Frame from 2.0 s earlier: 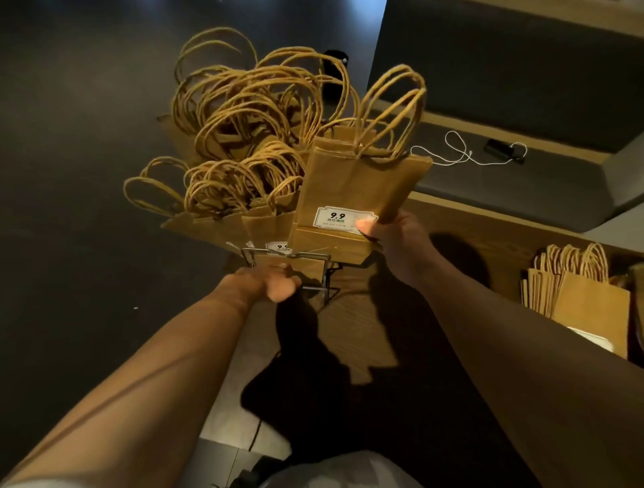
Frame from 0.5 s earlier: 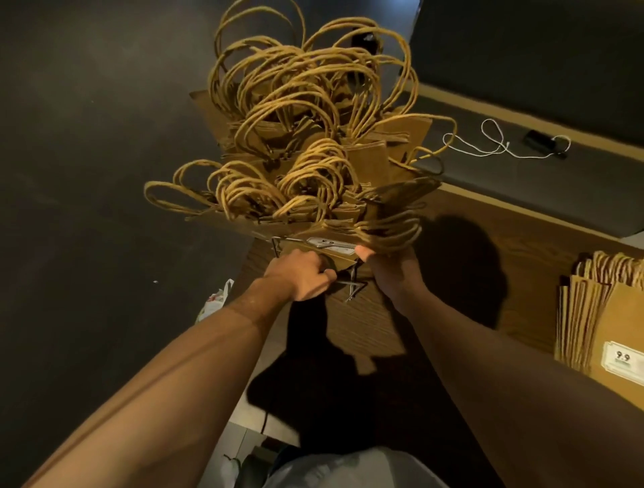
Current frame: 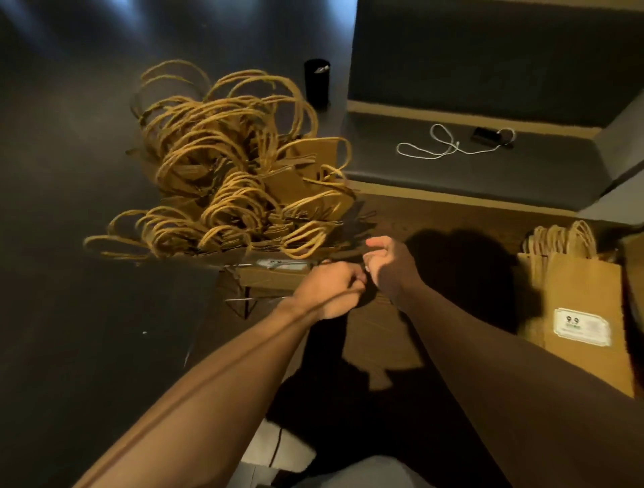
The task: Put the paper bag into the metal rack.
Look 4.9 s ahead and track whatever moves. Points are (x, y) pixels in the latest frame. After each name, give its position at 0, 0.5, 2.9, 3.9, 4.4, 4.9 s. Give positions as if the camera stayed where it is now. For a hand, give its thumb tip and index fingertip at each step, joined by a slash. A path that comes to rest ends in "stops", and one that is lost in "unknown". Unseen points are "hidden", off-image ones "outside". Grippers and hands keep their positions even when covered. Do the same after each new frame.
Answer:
bunch of brown paper bags: (582, 317) (582, 317) (438, 244) (384, 265) (305, 257) (267, 252)
left hand: (357, 285)/(365, 288) (507, 301)/(505, 297) (398, 232)/(405, 238) (282, 233)/(289, 215) (236, 235)/(258, 241) (208, 242)/(223, 254)
right hand: (370, 259)/(367, 245) (562, 292)/(559, 281) (452, 255)/(447, 239) (403, 258)/(400, 264) (315, 263)/(323, 246) (276, 245)/(282, 241)

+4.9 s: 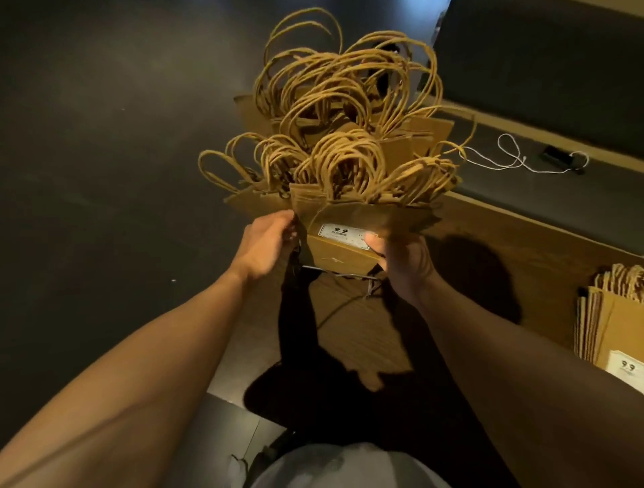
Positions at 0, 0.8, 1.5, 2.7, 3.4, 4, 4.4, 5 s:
bunch of brown paper bags: (352, 231) (347, 246) (376, 247) (371, 255) stops
bunch of brown paper bags: (619, 344) (619, 344) (619, 344) (619, 344) (622, 366) outside (598, 307) (550, 260)
brown paper bag with white label: hidden hidden hidden (415, 271) (415, 271) (415, 271) (415, 271) (474, 263)
left hand: (298, 209)/(305, 225) (303, 254)/(306, 253) (336, 258)/(333, 244) (564, 330)/(530, 329) (638, 371)/(613, 366) (625, 328)/(643, 320) (507, 287)/(510, 257) (518, 242)/(531, 253)
right hand: (366, 227)/(364, 223) (371, 251)/(373, 254) (400, 258)/(399, 268) (539, 315)/(529, 304) outside outside (605, 320)/(612, 310) (557, 287)/(540, 266)

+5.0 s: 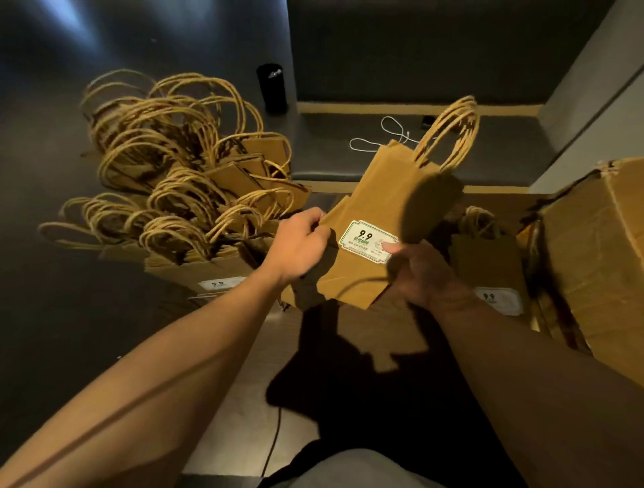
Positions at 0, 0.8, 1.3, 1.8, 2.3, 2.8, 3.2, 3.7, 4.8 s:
bunch of brown paper bags: (380, 226) (345, 230) (253, 226) (255, 230) (271, 218) (269, 224) (273, 220) (254, 251) (248, 269)
brown paper bag with white label: (320, 252) (286, 258) (211, 258) hidden hidden hidden hidden hidden hidden
left hand: (325, 225)/(333, 231) (222, 290)/(227, 261) (193, 267)/(199, 272) (179, 269)/(181, 267) (200, 280)/(199, 281) (219, 296)/(221, 292) (224, 308)/(225, 297) (222, 302)/(234, 288) (189, 294)/(197, 270)
right hand: (379, 250)/(372, 235) (345, 256)/(335, 235) (256, 250)/(254, 229) (253, 251)/(254, 229) (268, 240)/(271, 219) (268, 242)/(270, 222) (269, 238)/(278, 217) (253, 269)/(267, 254) (252, 263)/(262, 259)

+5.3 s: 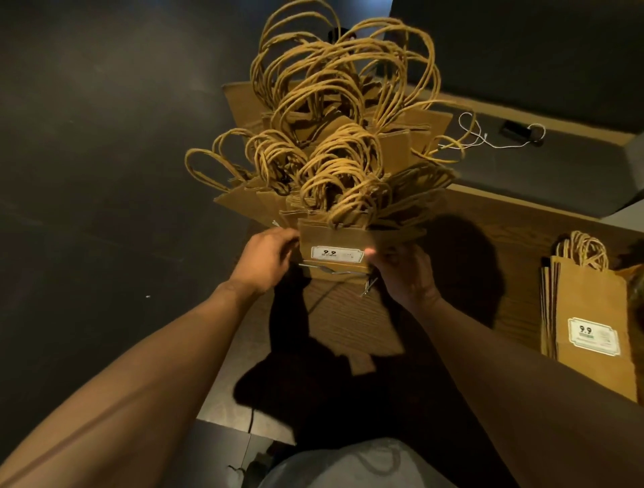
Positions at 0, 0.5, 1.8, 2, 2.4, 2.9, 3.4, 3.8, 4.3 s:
bunch of brown paper bags: (344, 248) (345, 259) (325, 260) stops
bunch of brown paper bags: (591, 327) (591, 327) outside outside outside outside (575, 308) (489, 291) (462, 222)
left hand: (288, 252)/(300, 242) (327, 285)/(316, 301) (578, 327)/(569, 328) (571, 327)/(558, 324) (586, 311)/(579, 296) (561, 294)/(560, 276) (429, 314)/(430, 310) (334, 277)/(328, 266) (342, 275)/(332, 268)
right hand: (366, 249)/(370, 249) (375, 263)/(384, 262) (603, 332)/(619, 342) (614, 336)/(617, 344) (625, 324)/(620, 332) (597, 295)/(595, 287) (539, 315)/(509, 289) (465, 289)/(454, 274) (452, 228)/(448, 222)

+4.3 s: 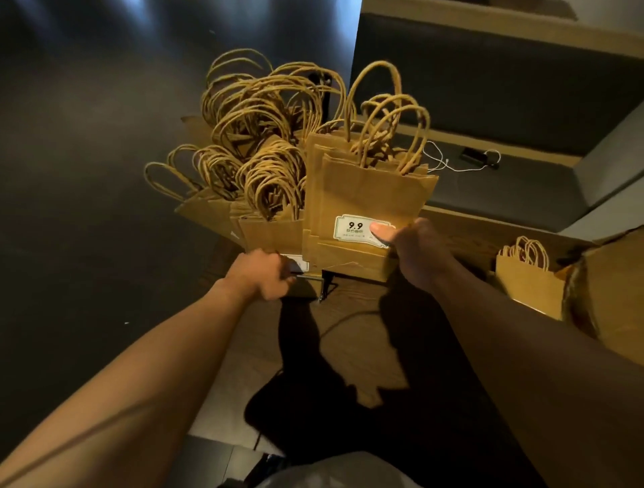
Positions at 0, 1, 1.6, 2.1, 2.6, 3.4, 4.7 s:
bunch of brown paper bags: (364, 216) (314, 249) (296, 246) (294, 262) (282, 258) stops
bunch of brown paper bags: (530, 290) (530, 290) (530, 290) (530, 290) (530, 290) (530, 290) (517, 292)
left hand: (290, 277)/(284, 272) (274, 268)/(281, 262) (253, 256)/(245, 264) (235, 278)/(237, 284) (315, 301)/(313, 303) (490, 319)/(482, 315) (492, 310)/(493, 286)
right hand: (372, 227)/(369, 222) (326, 258)/(334, 243) (305, 249)/(312, 245) (311, 264)/(316, 268) (353, 272)/(349, 265) (539, 323)/(534, 314) (515, 306)/(518, 298)

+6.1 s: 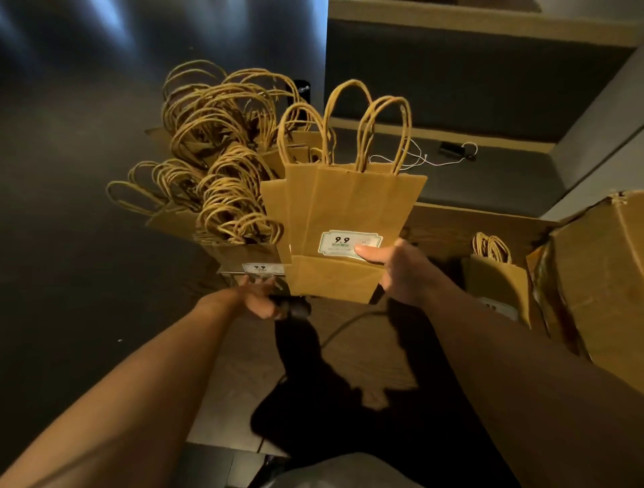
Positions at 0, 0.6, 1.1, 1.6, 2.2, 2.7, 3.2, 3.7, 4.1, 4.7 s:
bunch of brown paper bags: (347, 233) (328, 209) (319, 227) (326, 257) (281, 248) (266, 246) (265, 257) (265, 263) stops
left hand: (281, 313)/(276, 280) (275, 282)/(272, 270) (261, 270)/(268, 270) (260, 244)/(261, 253) (239, 255)/(255, 254) (216, 262)/(216, 274) (216, 269)/(226, 269) (225, 297)/(225, 299) (298, 291)/(303, 293) (456, 301)/(451, 300)
right hand: (358, 253)/(352, 245) (338, 228)/(332, 219) (331, 243)/(323, 233) (336, 262)/(337, 255) (293, 250)/(295, 245) (290, 252)/(291, 251) (288, 262)/(288, 262) (295, 271)/(294, 269) (343, 271)/(335, 267) (495, 300)/(489, 298)

